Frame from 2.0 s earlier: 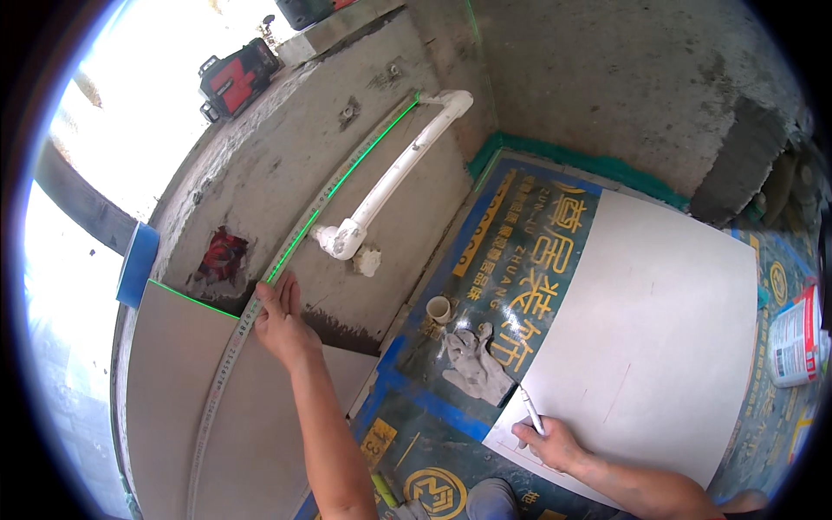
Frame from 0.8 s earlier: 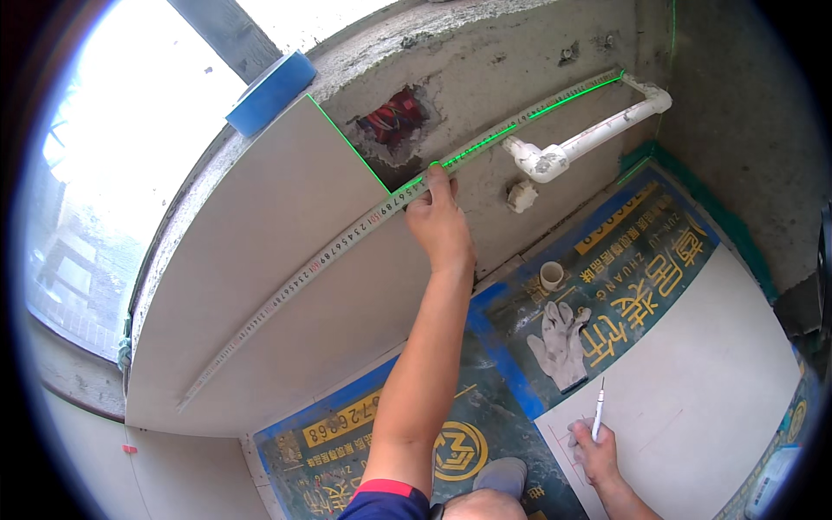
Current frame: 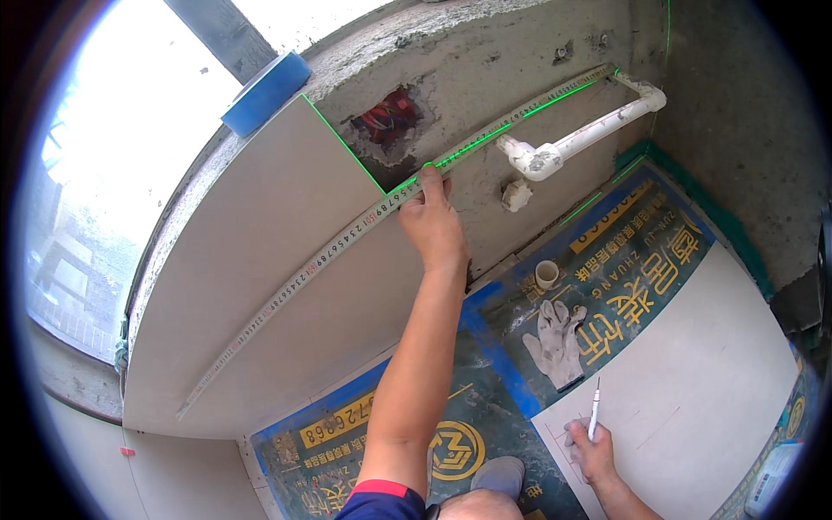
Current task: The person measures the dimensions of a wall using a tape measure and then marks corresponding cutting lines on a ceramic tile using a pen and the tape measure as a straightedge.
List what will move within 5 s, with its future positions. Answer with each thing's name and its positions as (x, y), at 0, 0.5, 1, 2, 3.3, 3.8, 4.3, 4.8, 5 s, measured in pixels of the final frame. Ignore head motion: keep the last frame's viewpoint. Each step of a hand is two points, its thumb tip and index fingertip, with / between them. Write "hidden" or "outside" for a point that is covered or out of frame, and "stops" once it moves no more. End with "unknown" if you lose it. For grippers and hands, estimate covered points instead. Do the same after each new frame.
white measuring tape strip: (395, 199) (396, 200) (384, 202) (576, 431) (570, 466) (570, 469) (565, 473) (560, 472) (577, 456)
white marker pen with pink end: (594, 413) (595, 413) (585, 414) (629, 400) (655, 386) (657, 387) (759, 352) (746, 361) (738, 371)
left hand: (428, 167)/(441, 170) (426, 169)/(441, 174) (410, 182)/(420, 172) (533, 452)/(539, 466) (547, 482)/(544, 482) (550, 481)/(546, 484) (553, 485)/(550, 488) (547, 483)/(542, 488) (541, 487)/(537, 492)
right hand: (574, 423)/(568, 431) (574, 424)/(569, 432) (565, 424)/(562, 432) (630, 411)/(637, 406) (654, 404)/(658, 396) (654, 403)/(658, 391) (764, 355)/(758, 337) (758, 359)/(744, 350) (732, 361)/(726, 361)

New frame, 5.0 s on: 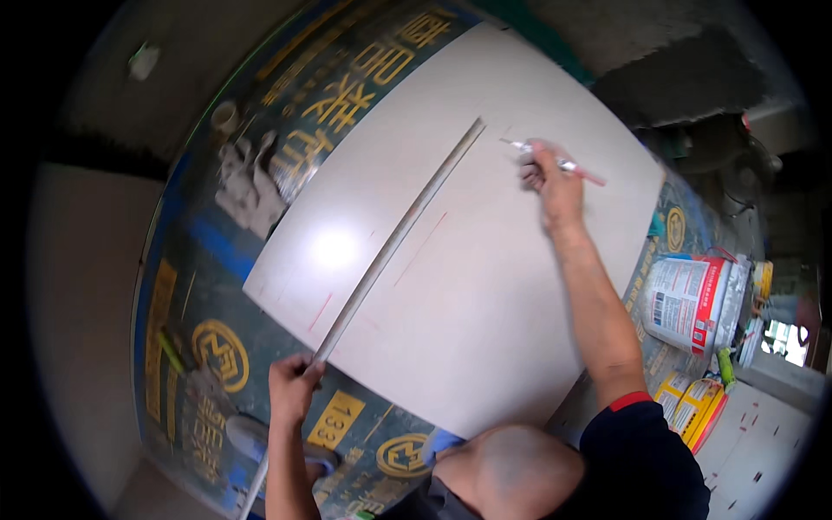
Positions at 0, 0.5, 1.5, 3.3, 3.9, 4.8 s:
white measuring tape strip: (348, 312) (375, 272) (374, 281) (387, 273) (371, 247) (367, 268)
white marker pen with pink end: (556, 161) (546, 146) (538, 148) (556, 152) (548, 147) (558, 151)
right hand: (538, 146)/(529, 149) (522, 137)/(517, 135) (516, 140)/(513, 141) (536, 141)/(529, 140) (527, 140)/(523, 139) (539, 138)/(534, 138)

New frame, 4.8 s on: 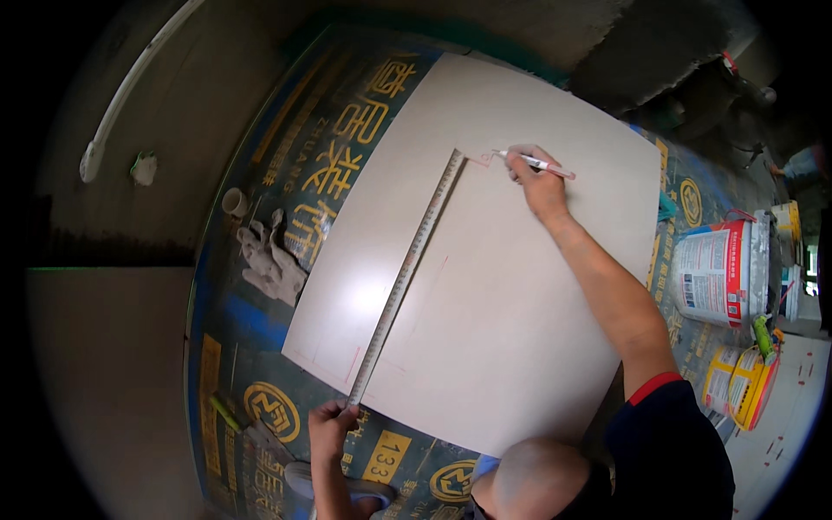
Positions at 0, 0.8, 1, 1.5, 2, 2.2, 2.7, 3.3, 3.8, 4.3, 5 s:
white measuring tape strip: (387, 318) (342, 432) (338, 449) (344, 457) (341, 442) (342, 439) (349, 425) (346, 428) (350, 429) (367, 442) (365, 442)
white marker pen with pink end: (536, 162) (433, 301) (413, 339) (407, 355) (424, 334) (446, 339) (445, 339) (441, 340) (444, 344) (474, 360) (464, 333)
left hand: (355, 407)/(356, 412) (352, 439)/(354, 445) (369, 420)/(372, 431) (376, 414)/(379, 421) (365, 404)/(370, 411) (366, 402)/(370, 409) (365, 407)/(370, 410) (366, 408)/(371, 410) (366, 409)/(373, 413) (388, 420)/(394, 426) (393, 423)/(401, 424)
right hand: (512, 156)/(510, 157) (414, 308)/(411, 293) (396, 344)/(392, 333) (402, 353)/(388, 353) (405, 343)/(386, 325) (423, 340)/(406, 322) (422, 335)/(412, 323) (420, 335)/(409, 323) (420, 338)/(409, 327) (447, 349)/(437, 341) (445, 335)/(437, 323)

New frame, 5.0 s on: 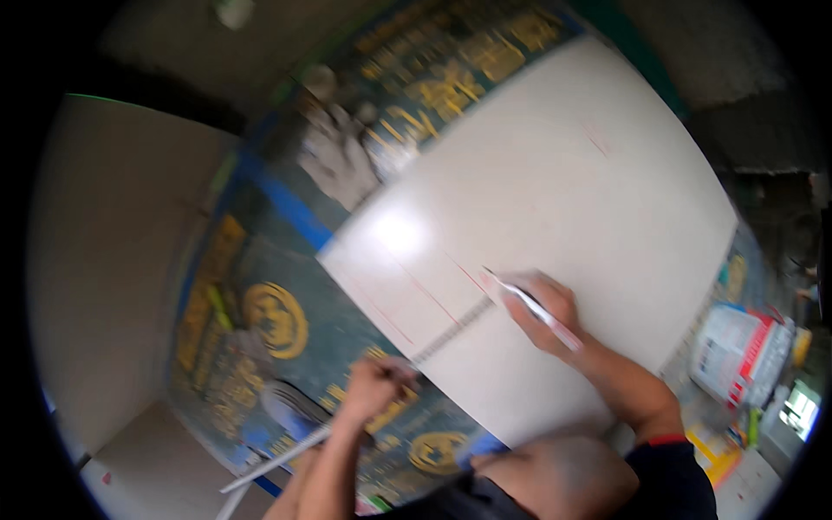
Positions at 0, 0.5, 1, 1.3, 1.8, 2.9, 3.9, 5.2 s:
white measuring tape strip: (377, 389) (298, 419) (311, 371) (344, 304) (326, 289) hidden hidden hidden
white marker pen with pink end: (537, 309) (516, 321) (578, 246) (592, 205) (605, 179) (592, 268) stops
left hand: (408, 375)/(416, 378) (392, 364)/(382, 353) (324, 395)/(323, 347) (202, 382)/(213, 343) (208, 350)/(222, 348) unknown
right hand: (515, 304)/(513, 288) (494, 311)/(490, 302) (541, 236)/(545, 227) (557, 200)/(555, 194) (580, 168)/(587, 147) (576, 255)/(584, 244) stops

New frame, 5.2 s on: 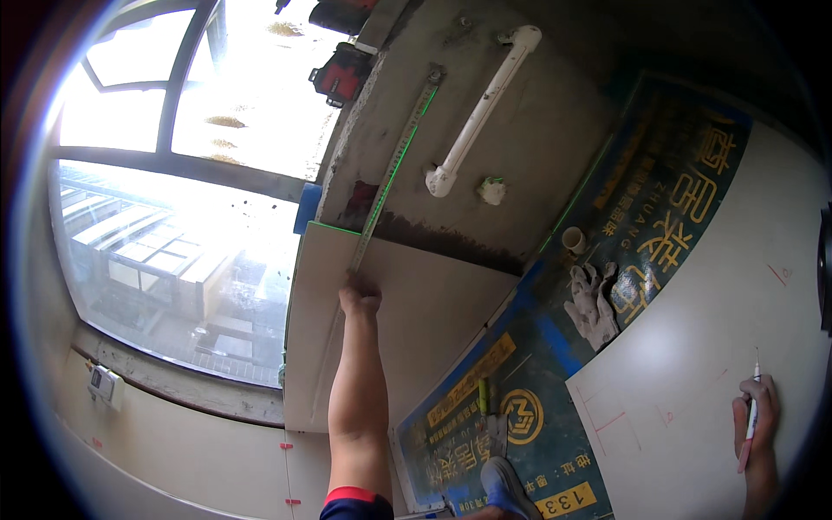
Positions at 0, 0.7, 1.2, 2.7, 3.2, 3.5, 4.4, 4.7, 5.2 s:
white measuring tape strip: (364, 240) (369, 243) (399, 249) (562, 436) (569, 436) (573, 433) (597, 419) (592, 416) (609, 436)
white marker pen with pink end: (753, 413) (752, 414) (786, 403) (709, 330) (720, 325) (744, 316) (755, 321) (748, 311) (760, 351)
left hand: (348, 269)/(350, 274) (353, 269)/(356, 272) (376, 323)/(383, 320) (584, 432)/(580, 433) (594, 428)/(591, 434) (591, 427)/(589, 434) (585, 429)/(584, 435) (583, 425)/(582, 430) (588, 450)/(586, 456)
right hand: (744, 399)/(749, 390) (742, 400)/(748, 390) (773, 381)/(779, 365) (694, 335)/(696, 320) (705, 326)/(706, 307) (723, 302)/(726, 279) (730, 315)/(731, 314) (725, 309)/(726, 310) (736, 342)/(738, 334)

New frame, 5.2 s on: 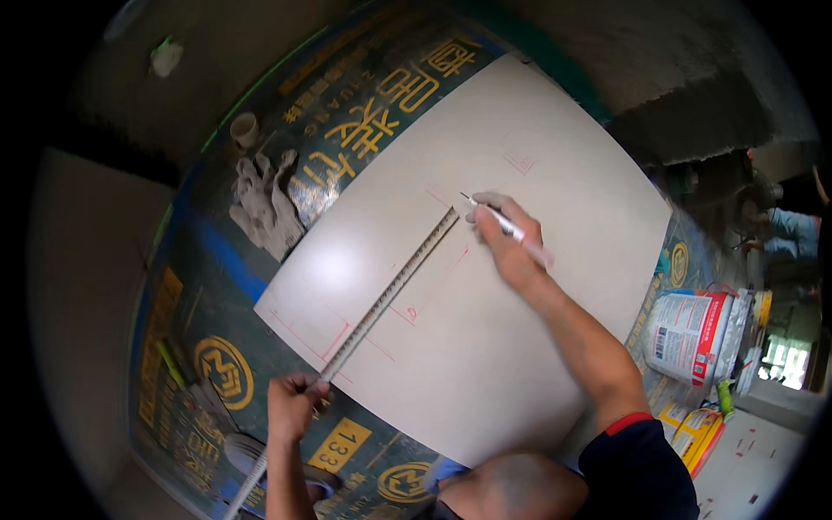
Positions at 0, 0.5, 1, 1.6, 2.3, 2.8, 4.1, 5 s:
white measuring tape strip: (338, 361) (366, 354) (274, 376) hidden hidden hidden hidden hidden
white marker pen with pink end: (510, 229) (432, 329) (474, 277) (511, 256) (499, 285) (502, 288) (493, 283) (501, 285)
left hand: (323, 386)/(326, 394) (304, 409)/(299, 402) (215, 412)/(224, 398) unknown
right hand: (475, 222)/(473, 215) (409, 322)/(418, 310) (438, 277)/(455, 262) (493, 246)/(502, 222) (479, 280)/(486, 261) stops

